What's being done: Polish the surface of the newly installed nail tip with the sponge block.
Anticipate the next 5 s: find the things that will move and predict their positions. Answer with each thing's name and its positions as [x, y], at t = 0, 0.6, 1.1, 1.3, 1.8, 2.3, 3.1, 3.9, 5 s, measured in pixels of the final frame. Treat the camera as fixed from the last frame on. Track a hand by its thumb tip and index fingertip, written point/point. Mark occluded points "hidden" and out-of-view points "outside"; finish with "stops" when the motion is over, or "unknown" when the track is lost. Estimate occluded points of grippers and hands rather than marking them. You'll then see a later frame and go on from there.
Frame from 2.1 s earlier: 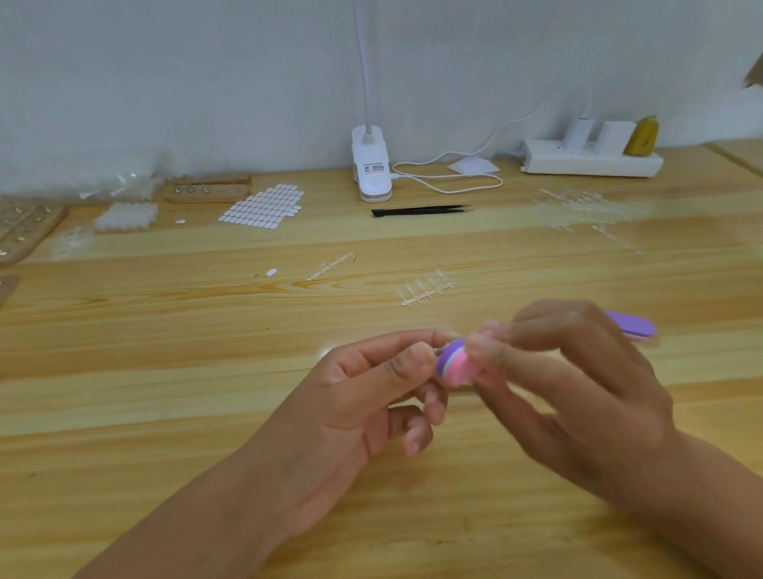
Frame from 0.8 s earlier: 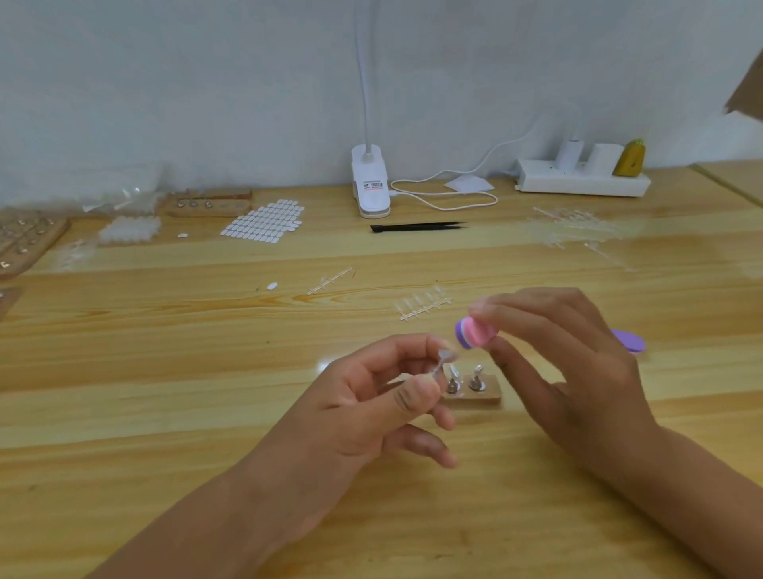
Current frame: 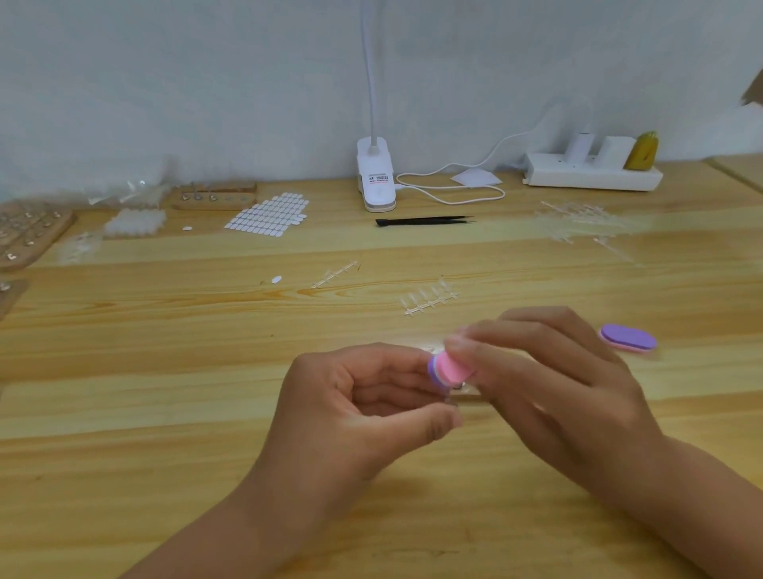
pink and purple sponge buffer block: [449, 369] [441, 372] [431, 380] [454, 344] [466, 351] [486, 341] [475, 342] [486, 346] [460, 380]
clear nail tip on metal stand: [449, 399] [432, 398] [435, 405] [430, 393] [439, 367] [447, 355] [450, 364] [433, 380] [434, 400]
left hand: [470, 433]/[457, 369] [453, 419]/[449, 377] [451, 420]/[459, 371] [449, 419]/[444, 381] [451, 396]/[456, 351] [446, 368]/[466, 341] [446, 364]/[466, 372] [427, 397]/[426, 426] [426, 418]/[415, 442]
right hand: [476, 354]/[458, 327] [482, 354]/[443, 333] [472, 358]/[438, 339] [482, 339]/[460, 313] [485, 345]/[466, 322] [500, 338]/[502, 302] [500, 328]/[477, 324] [499, 339]/[482, 318] [481, 361]/[462, 345]

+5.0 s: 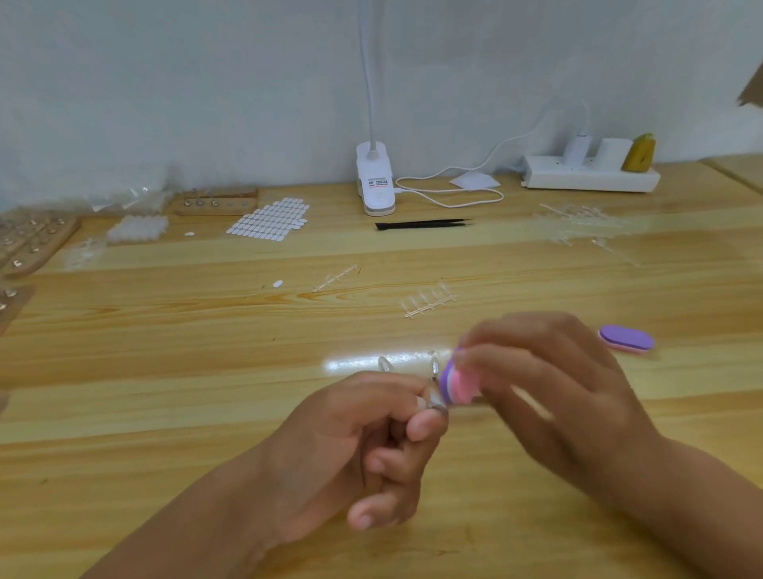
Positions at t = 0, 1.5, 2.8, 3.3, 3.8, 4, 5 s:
pink and purple sponge buffer block: [459, 381] [461, 372] [467, 351] [463, 349] [467, 345] [497, 323] [473, 346]
clear nail tip on metal stand: [433, 401] [426, 391] [404, 377] [418, 376] [414, 388] stops
clear nail tip on metal stand: [435, 367] [435, 367] [435, 367] [435, 367] [439, 382] [432, 370] [462, 378]
left hand: [425, 419]/[414, 442] [430, 399]/[433, 436] [425, 381]/[430, 378] [431, 386]/[438, 366] [437, 372]/[439, 370] [445, 365]/[448, 334] [471, 380]/[471, 338]
right hand: [480, 362]/[460, 347] [476, 357]/[462, 341] [480, 353]/[475, 333] [479, 356]/[469, 335] [475, 363]/[470, 336] [506, 345]/[501, 315] [485, 356]/[486, 323]

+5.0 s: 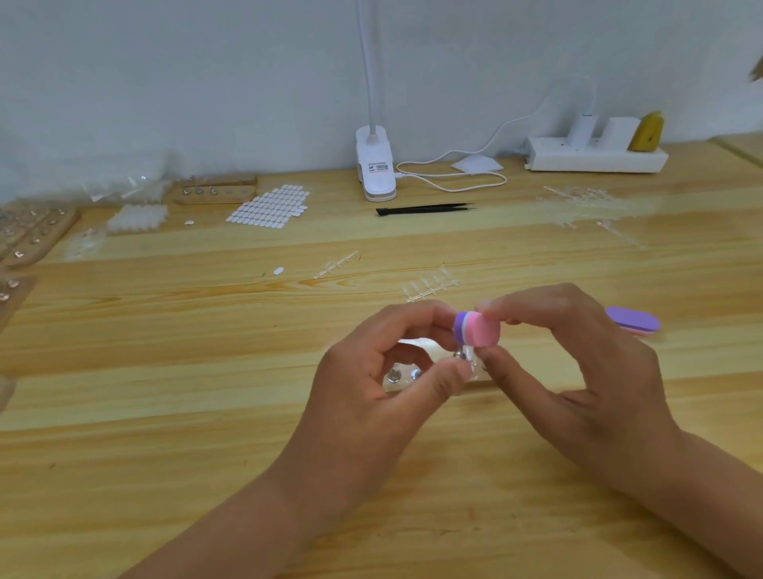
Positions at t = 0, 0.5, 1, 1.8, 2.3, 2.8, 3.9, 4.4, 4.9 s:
pink and purple sponge buffer block: [476, 328] [476, 323] [491, 301] [464, 338] [454, 350] [488, 318] [506, 302] [492, 340] [512, 329]
clear nail tip on metal stand: [463, 353] [458, 344] [454, 333] [450, 362] [458, 372] [460, 341] [454, 338] [458, 344] [450, 340]
left hand: [473, 362]/[473, 320] [465, 358]/[471, 319] [450, 359]/[463, 319] [470, 394]/[458, 344] [466, 394]/[459, 339] [460, 370]/[467, 326] [447, 349]/[466, 321] [448, 351]/[475, 327] [436, 348]/[475, 323]
right hand: [488, 339]/[488, 305] [487, 327]/[482, 299] [503, 311]/[498, 284] [490, 331]/[464, 313] [479, 341]/[468, 308] [504, 315]/[492, 290] [520, 303]/[512, 277] [504, 325]/[498, 298] [517, 323]/[527, 285]

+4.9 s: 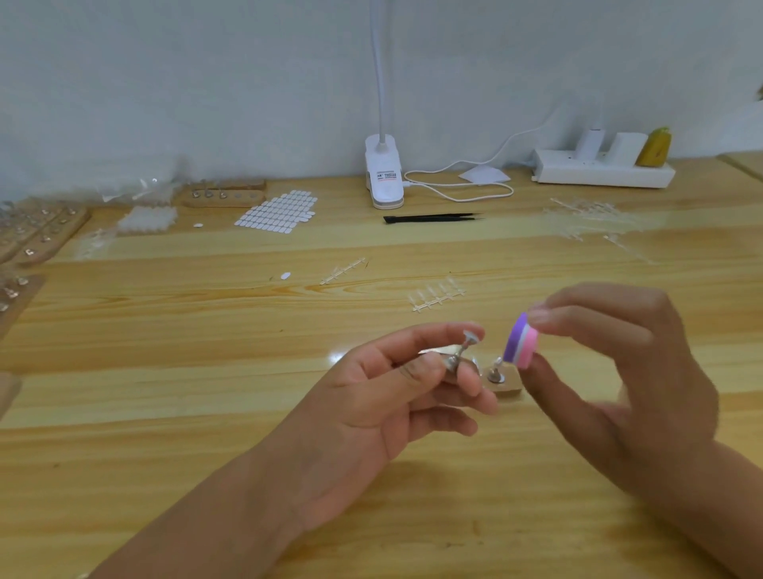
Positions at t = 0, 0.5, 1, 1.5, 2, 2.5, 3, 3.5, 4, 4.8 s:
pink and purple sponge buffer block: [521, 341] [532, 389] [485, 388] [464, 371] [475, 347] [478, 344] [459, 378] [465, 360] [486, 332] [445, 388]
clear nail tip on metal stand: [461, 352] [466, 358] [451, 369] [462, 394] [454, 382] [452, 376] [465, 404] [454, 389] [446, 377] hidden
left hand: [445, 359]/[484, 334] [451, 356]/[490, 331] [476, 390]/[478, 331] [488, 410]/[477, 356] [475, 406]/[468, 359] [474, 407]/[461, 353] [483, 412]/[477, 368] [475, 407]/[472, 364] [464, 403]/[458, 355] [471, 419]/[474, 370]
right hand: [526, 336]/[538, 299] [535, 384]/[531, 338] [488, 387]/[489, 354] [489, 360]/[465, 339] [499, 346]/[478, 319] [501, 346]/[484, 321] [483, 370]/[464, 343] [489, 357]/[466, 330] [505, 338]/[482, 316] [474, 372]/[447, 359]

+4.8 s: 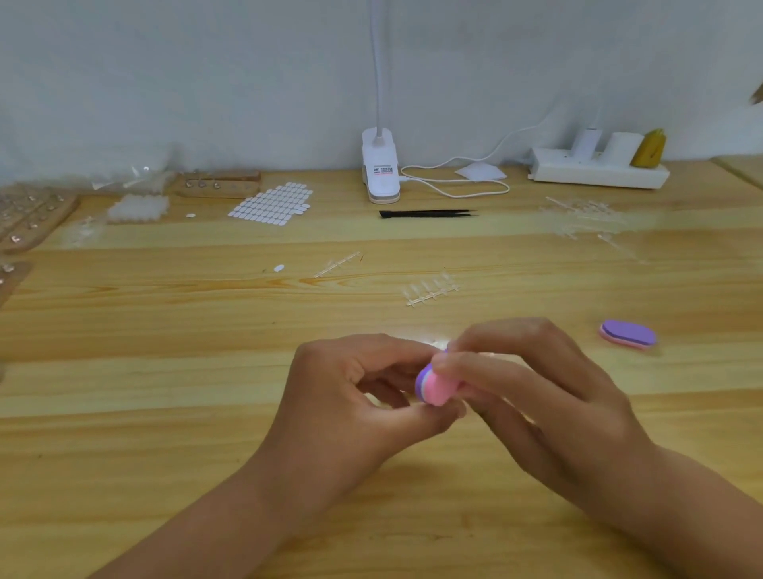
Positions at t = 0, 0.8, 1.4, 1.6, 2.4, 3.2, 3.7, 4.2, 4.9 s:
pink and purple sponge buffer block: [438, 382] [452, 355] [455, 364] [474, 334] [486, 345] [464, 370] [489, 334] [473, 350] [460, 375]
clear nail tip on metal stand: hidden [440, 383] [431, 383] [442, 371] [456, 348] [447, 353] stops
left hand: [463, 413]/[467, 364] [452, 398]/[460, 356] [437, 380]/[442, 351] [453, 389]/[446, 344] [469, 369]/[481, 329] [460, 374]/[459, 364] [443, 372]/[455, 363] [461, 382]/[456, 362] [459, 379]/[455, 362]
right hand: [467, 367]/[440, 353] [479, 347]/[455, 319] [480, 351]/[454, 332] [491, 334]/[475, 313] [507, 339]/[500, 311] [487, 352]/[474, 325] [501, 335]/[498, 309] [492, 346]/[479, 323] [480, 363]/[473, 337]

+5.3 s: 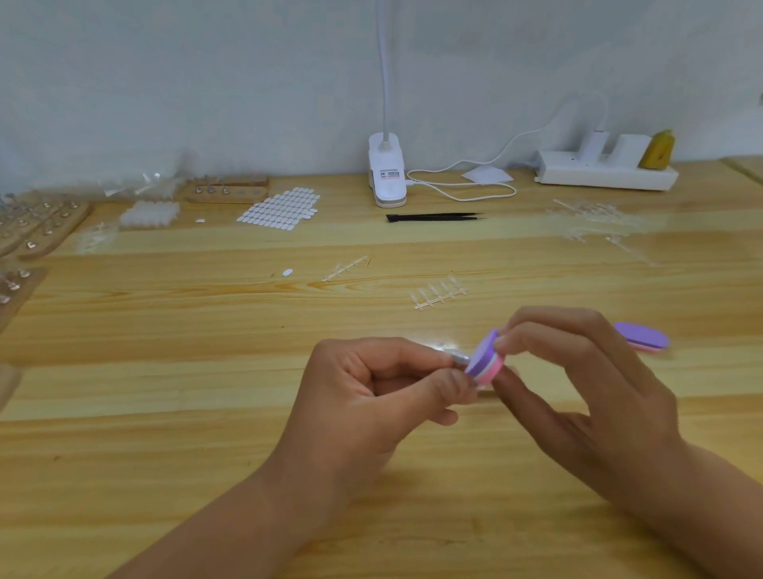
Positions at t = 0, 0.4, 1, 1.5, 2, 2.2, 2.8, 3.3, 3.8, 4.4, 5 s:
pink and purple sponge buffer block: [485, 358] [473, 383] [473, 375] [518, 323] [492, 359] [482, 391] [485, 381] [495, 376] [493, 357] [492, 333] [513, 362]
left hand: [474, 388]/[473, 369] [471, 384]/[466, 368] [467, 379]/[466, 367] [462, 383]/[468, 377] [461, 379]/[476, 380] [473, 378]/[480, 384] [453, 373]/[473, 402] [453, 372]/[455, 412] [449, 375]/[456, 417] [453, 352]/[469, 357] [459, 377]/[463, 368]
right hand: [495, 354]/[497, 328] [488, 367]/[492, 345] [488, 362]/[489, 340] [525, 323]/[531, 297] [508, 354]/[504, 331] [498, 373]/[496, 351] [503, 368]/[496, 346] [504, 366]/[502, 339] [505, 359]/[500, 332] [508, 332]/[500, 321] [480, 369]/[477, 346]

